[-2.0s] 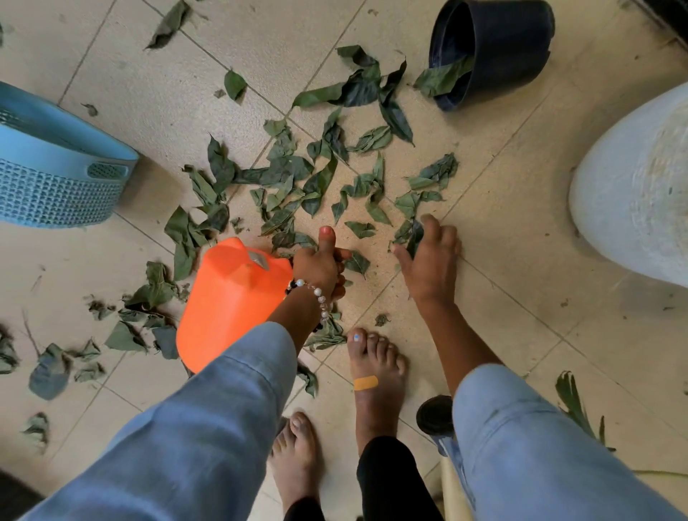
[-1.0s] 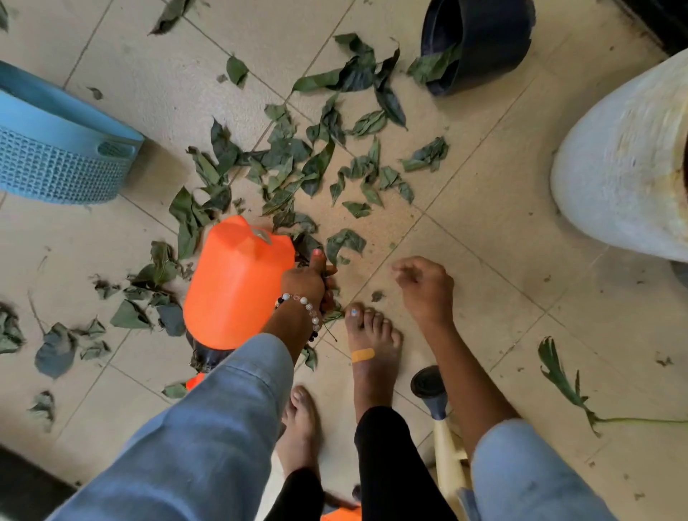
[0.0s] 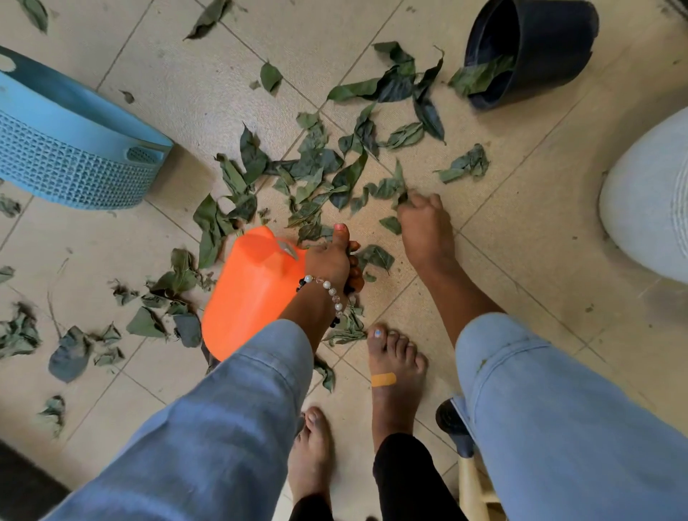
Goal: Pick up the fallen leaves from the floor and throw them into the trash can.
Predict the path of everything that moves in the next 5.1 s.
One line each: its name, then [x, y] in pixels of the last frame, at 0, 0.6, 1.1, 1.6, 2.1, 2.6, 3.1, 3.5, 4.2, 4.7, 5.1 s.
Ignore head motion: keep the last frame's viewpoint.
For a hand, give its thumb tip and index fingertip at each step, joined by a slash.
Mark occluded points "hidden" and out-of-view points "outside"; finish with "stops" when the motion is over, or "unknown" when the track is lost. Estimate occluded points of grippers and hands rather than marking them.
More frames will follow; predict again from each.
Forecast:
bunch of green leaves: [353, 269] [380, 268] [358, 257] [355, 265] [374, 245] [367, 294] [330, 366] [308, 386] [275, 439] [275, 436] [296, 452]
left hand: [341, 223]/[357, 251] [361, 213]/[397, 245] [342, 231]/[351, 238] [339, 209]/[366, 239] [363, 195]/[377, 219] [354, 241]/[382, 278] [317, 319]/[327, 345] [295, 342]/[294, 372] [263, 384]/[281, 409] [262, 392]/[281, 414] [265, 392]/[308, 398]
right hand: [412, 217]/[405, 210] [386, 273]/[376, 264] [408, 220]/[408, 199] [393, 225]/[392, 210] [465, 171]/[465, 137] [401, 262]/[400, 250] [390, 274]/[381, 252] [378, 278]/[377, 274] [339, 355]/[338, 334] [342, 336]/[334, 327] [283, 439]/[276, 431]

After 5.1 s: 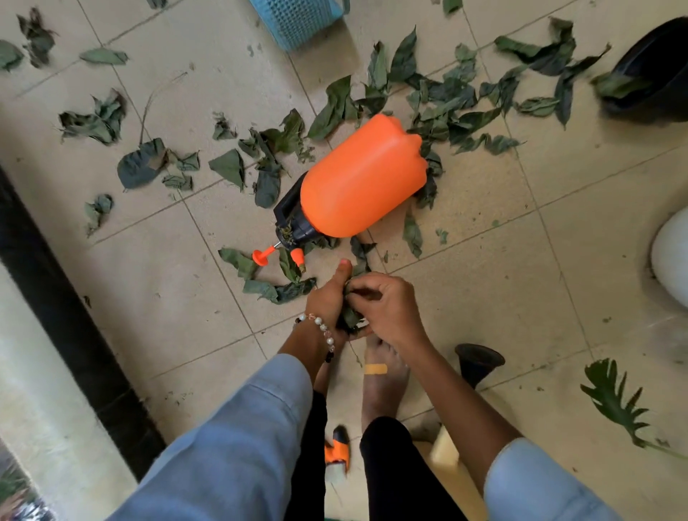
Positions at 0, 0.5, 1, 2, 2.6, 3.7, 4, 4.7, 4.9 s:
bunch of green leaves: [350, 314] [320, 315] [329, 311] [369, 293] [336, 314] [219, 364] [211, 359] [235, 354] [234, 357]
left hand: [350, 250]/[365, 283] [318, 299]/[324, 301] [326, 290]/[336, 288] [369, 254]/[362, 277] [343, 291]/[344, 295] [189, 333]/[213, 341] [179, 325]/[205, 332] [210, 317]/[230, 326] [209, 317]/[229, 327]
right hand: [347, 296]/[344, 287] [369, 282]/[358, 245] [409, 249]/[412, 225] [423, 239]/[414, 244] [376, 270]/[376, 261] [258, 298]/[257, 296] [246, 285]/[245, 283] [285, 269]/[274, 251] [271, 290]/[264, 283]

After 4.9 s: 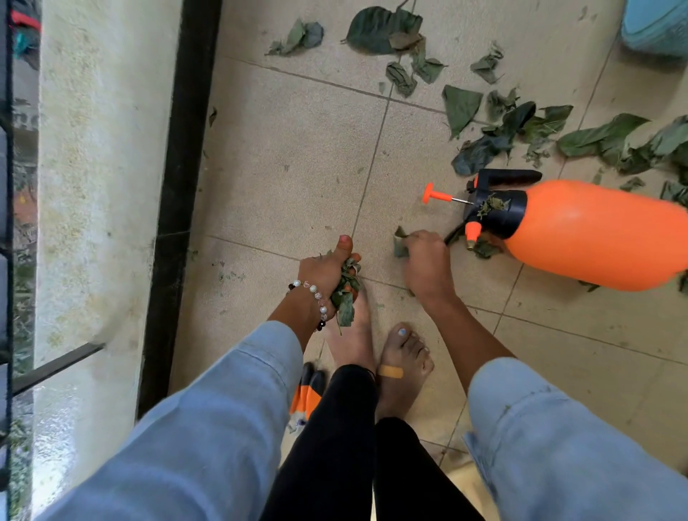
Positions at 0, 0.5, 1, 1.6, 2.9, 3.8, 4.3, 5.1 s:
bunch of green leaves: [345, 290] [563, 410] hidden hidden hidden hidden hidden hidden
left hand: [347, 235]/[361, 260] [350, 182]/[400, 254] unknown
right hand: [410, 252]/[404, 239] [564, 253]/[644, 111] unknown

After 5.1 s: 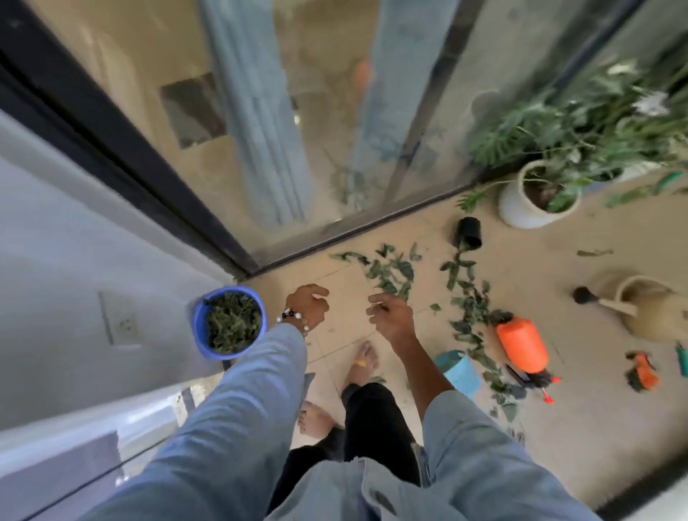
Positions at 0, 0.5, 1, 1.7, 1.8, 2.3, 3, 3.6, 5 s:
handful of wilted leaves: [466, 248] [466, 248] [466, 248] [466, 248] [466, 248] [465, 247] [427, 256] [430, 261] [458, 264]
left hand: [320, 307]/[328, 300] [440, 271]/[446, 272] [495, 231]/[498, 236] [453, 226]/[455, 228] [446, 234]/[448, 236] [434, 251]/[435, 254] [429, 252]/[434, 251] [443, 247]/[439, 259] [461, 253]/[463, 261]
right hand: [379, 312]/[366, 305] [496, 315]/[486, 302] [547, 292]/[540, 280] [489, 255]/[488, 252] [478, 257]/[478, 251] [464, 252]/[463, 244] [448, 267]/[451, 259] [463, 263]/[474, 257] [475, 258]/[473, 255]

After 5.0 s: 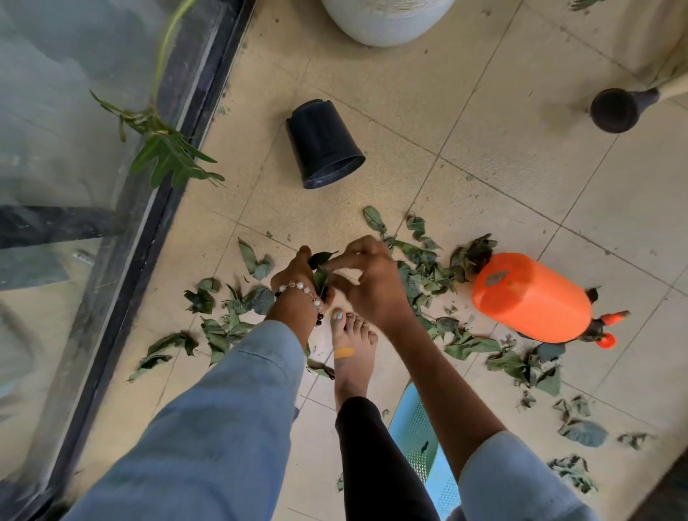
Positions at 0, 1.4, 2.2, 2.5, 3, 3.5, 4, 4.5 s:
handful of wilted leaves: [320, 273] [287, 302] [227, 336] [211, 353] [222, 366] [226, 377] [222, 399] [218, 404]
left hand: [309, 246]/[324, 260] [275, 293]/[303, 287] [253, 370]/[256, 360] [232, 369]/[236, 357] [228, 386]/[219, 380] [225, 394]/[229, 380] [235, 398]/[226, 394] [235, 407]/[224, 400]
right hand: [332, 272]/[324, 265] [344, 247]/[342, 240] [168, 346]/[163, 351] [257, 287]/[238, 271] [190, 314]/[188, 314] [167, 348]/[139, 345] [165, 359]/[161, 354] [163, 368]/[155, 365]

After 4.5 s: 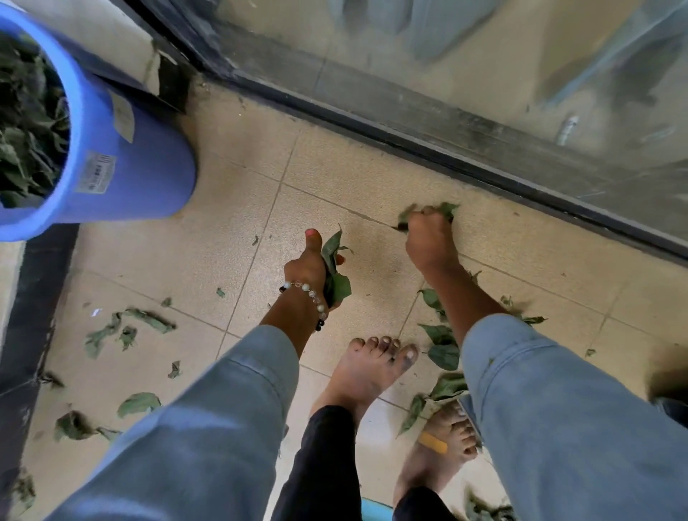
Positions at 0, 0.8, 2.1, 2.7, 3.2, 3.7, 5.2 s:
handful of wilted leaves: [334, 271] [221, 354] outside outside hidden hidden hidden
small clump of dark leaves: hidden [436, 241] [436, 241] [436, 241] [435, 243] [414, 315] [405, 318]
left hand: [358, 314]/[363, 298] [21, 348]/[92, 365] outside [304, 320]/[336, 321] [391, 275]/[395, 281] [405, 305]/[423, 305] [423, 284]/[413, 310]

